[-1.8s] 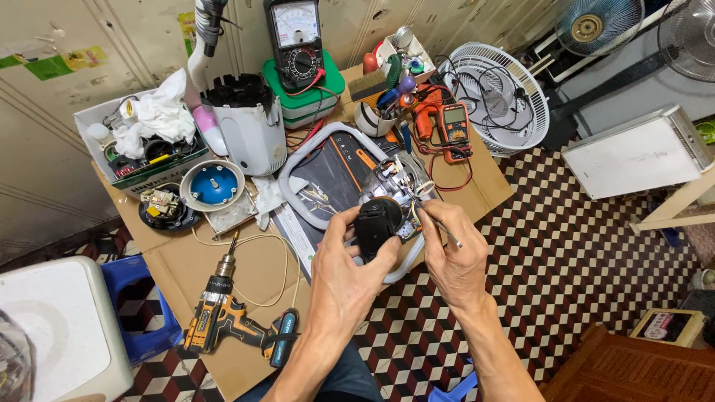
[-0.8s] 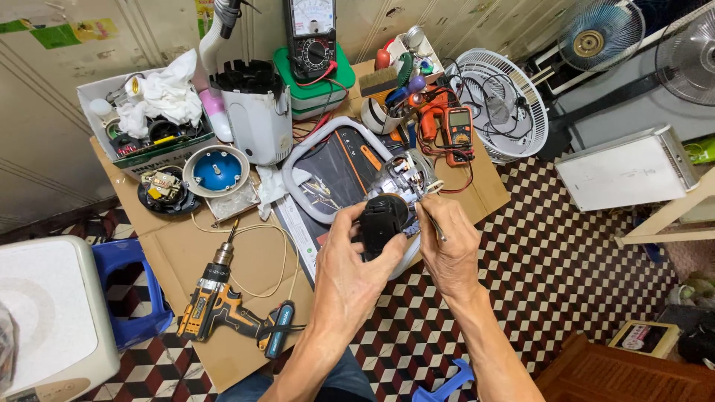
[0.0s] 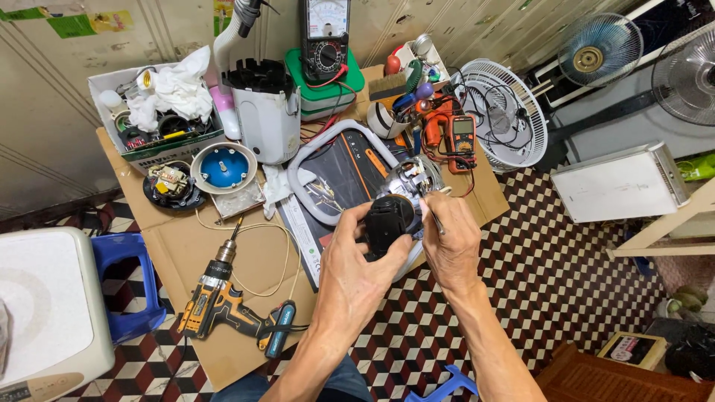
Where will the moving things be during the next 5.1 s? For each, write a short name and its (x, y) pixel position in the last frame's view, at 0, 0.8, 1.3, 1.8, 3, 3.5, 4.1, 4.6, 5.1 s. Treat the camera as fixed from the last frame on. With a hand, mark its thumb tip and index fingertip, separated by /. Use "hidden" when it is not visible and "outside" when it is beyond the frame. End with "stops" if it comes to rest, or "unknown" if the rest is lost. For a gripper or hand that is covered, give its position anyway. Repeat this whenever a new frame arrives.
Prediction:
black headlamp with orange rim: (388, 224) (385, 223) (387, 220) (385, 221) (378, 227) (381, 219) (393, 208) (368, 210) (369, 211)
left hand: (409, 242)/(377, 209) (404, 239)/(374, 204) (406, 238)/(375, 205) (405, 237)/(374, 208) (393, 248)/(362, 211) (398, 245)/(368, 210) (412, 232)/(376, 192) (387, 238)/(353, 206) (386, 240)/(355, 207)
right hand: (426, 209)/(426, 198) (423, 212)/(426, 198) (423, 209)/(429, 201) (421, 209)/(429, 203) (341, 276)/(334, 273) (390, 266)/(382, 274) (375, 226)/(378, 235) (413, 201)/(413, 198) (407, 200)/(408, 199)

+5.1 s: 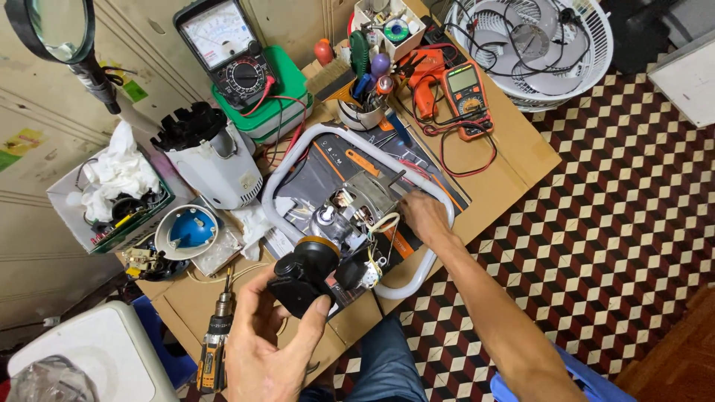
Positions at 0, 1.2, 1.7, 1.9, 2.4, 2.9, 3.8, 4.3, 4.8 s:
black headlamp with orange rim: (304, 275) (316, 365) (317, 364) (321, 357) (344, 373) (310, 280) (309, 295) (317, 296) (313, 301)
long thin cotton swab: hidden (361, 342) (360, 347) (361, 353) (411, 389) (405, 289) (385, 272) (380, 272) (386, 273)
left hand: (326, 306)/(289, 272) (337, 353)/(339, 331) (339, 348)/(339, 336) (340, 335)/(341, 331) (351, 324)/(363, 339) (315, 298)/(298, 250) (323, 316)/(298, 261) (328, 319)/(308, 264) (323, 324)/(301, 266)
right hand: (404, 205)/(407, 202) (366, 356)/(360, 344) (362, 359)/(358, 347) (370, 367)/(364, 333) (394, 384)/(388, 359) (398, 269)/(393, 252) (384, 259)/(384, 241) (380, 262)/(382, 242) (389, 264)/(391, 247)

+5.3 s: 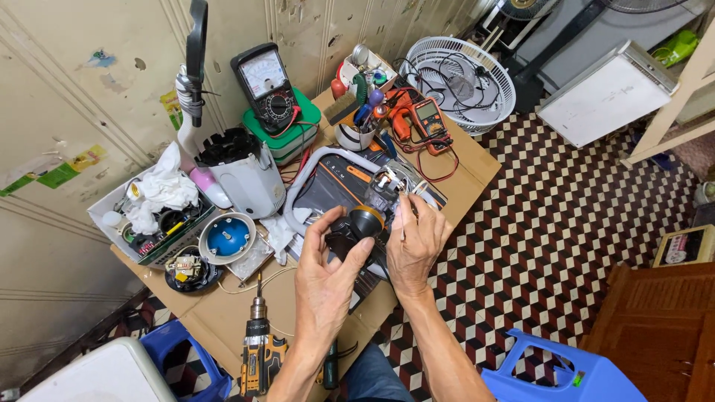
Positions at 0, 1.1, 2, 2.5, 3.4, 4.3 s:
long thin cotton swab: (401, 217) (413, 203) (401, 181) (402, 175) stops
left hand: (366, 244)/(342, 210) (366, 242)/(341, 209) (373, 232)/(341, 205) (372, 232)/(339, 206) (368, 225)/(335, 203) (368, 225)/(337, 202)
right hand: (399, 210)/(404, 194) (405, 195)/(406, 182) (388, 178)/(391, 173) (392, 173)/(393, 167) (394, 171)/(393, 162) (395, 168)/(395, 162)

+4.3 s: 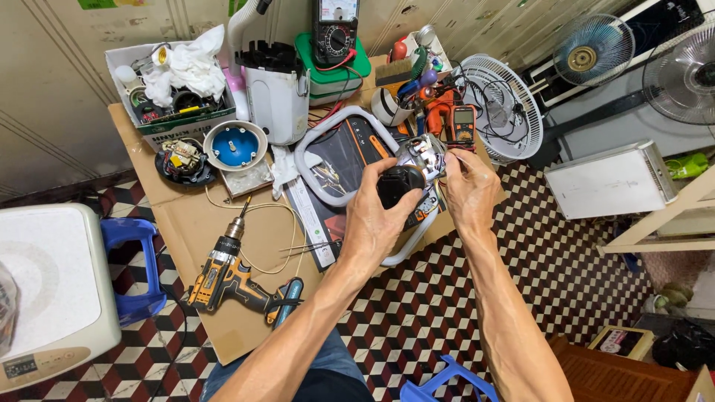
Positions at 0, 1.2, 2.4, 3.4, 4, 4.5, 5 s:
black headlamp with orange rim: (399, 185) (396, 183) (390, 206) (401, 196) (415, 182) (421, 171) (418, 164)
long thin cotton swab: (454, 160) (453, 156) (457, 153) (456, 169) (461, 177) (468, 200) (464, 208)
left hand: (419, 194)/(392, 162) (414, 188)/(386, 158) (411, 211)/(379, 179) (424, 200)/(392, 169) (438, 186)/(402, 156) (444, 174)/(408, 149) (438, 169)/(402, 143)
right hand: (450, 155)/(450, 150) (443, 154)/(446, 149) (444, 152)/(448, 147) (434, 158)/(436, 156) (437, 163)/(437, 155) (449, 165)/(456, 156) (446, 179)/(453, 163)

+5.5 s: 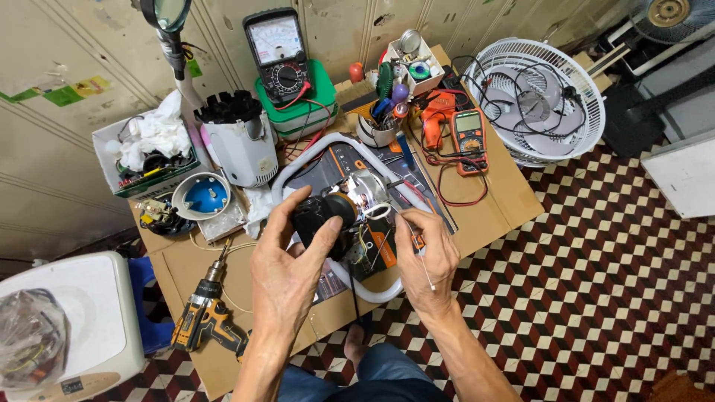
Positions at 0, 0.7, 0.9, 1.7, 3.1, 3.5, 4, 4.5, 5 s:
black headlamp with orange rim: (323, 220) (308, 221) (310, 217) (314, 197) (306, 219) (301, 219) (293, 211) (297, 232) (289, 223)
long thin cotton swab: (421, 259) (379, 284) (360, 270) (346, 292) (341, 309) (378, 333) (296, 295) (279, 292) (263, 288)
left hand: (336, 224)/(308, 191) (323, 223)/(315, 196) (326, 222)/(320, 195) (325, 204)/(322, 177) (301, 222)/(295, 194) (296, 222)/(291, 193) (288, 208)/(285, 178) (303, 234)/(300, 207) (297, 223)/(295, 193)
right hand: (399, 221)/(407, 217) (375, 234)/(383, 233) (366, 230)/(370, 229) (349, 261)/(358, 242) (350, 269)/(363, 255) (386, 318)/(388, 278) (312, 284)/(302, 277) (314, 267)/(308, 255) (300, 271)/(292, 258)

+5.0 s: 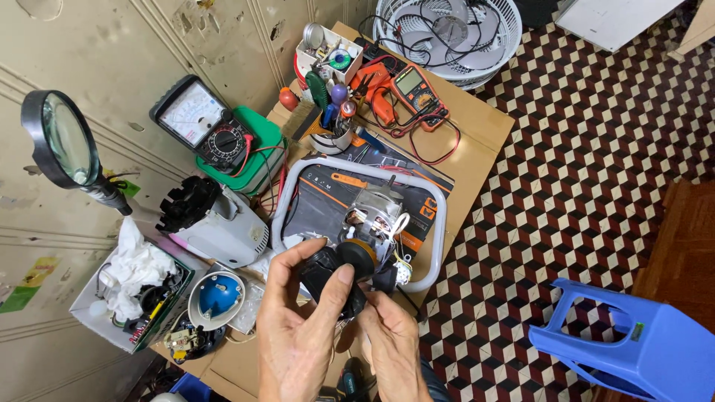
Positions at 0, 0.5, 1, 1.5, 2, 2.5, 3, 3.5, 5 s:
black headlamp with orange rim: (337, 277) (340, 255) (325, 264) (349, 285) (359, 299) (354, 297) (347, 284) stops
long thin cotton swab: (338, 338) (356, 335) (367, 285) hidden hidden hidden hidden hidden hidden
left hand: (347, 274)/(323, 243) (343, 245)/(321, 223) (325, 256)/(304, 232) (365, 289)/(337, 258) (383, 313)/(356, 272) (380, 312)/(353, 271) (374, 296)/(346, 256) (376, 295)/(348, 253) (371, 293)/(341, 252)
right hand: (361, 302)/(345, 295) (360, 321)/(345, 301) (371, 287)/(350, 294) (374, 279)/(361, 271) (396, 280)/(359, 279) (393, 281)/(360, 273) (375, 274)/(353, 267) (375, 284)/(358, 290) (377, 277)/(366, 283)

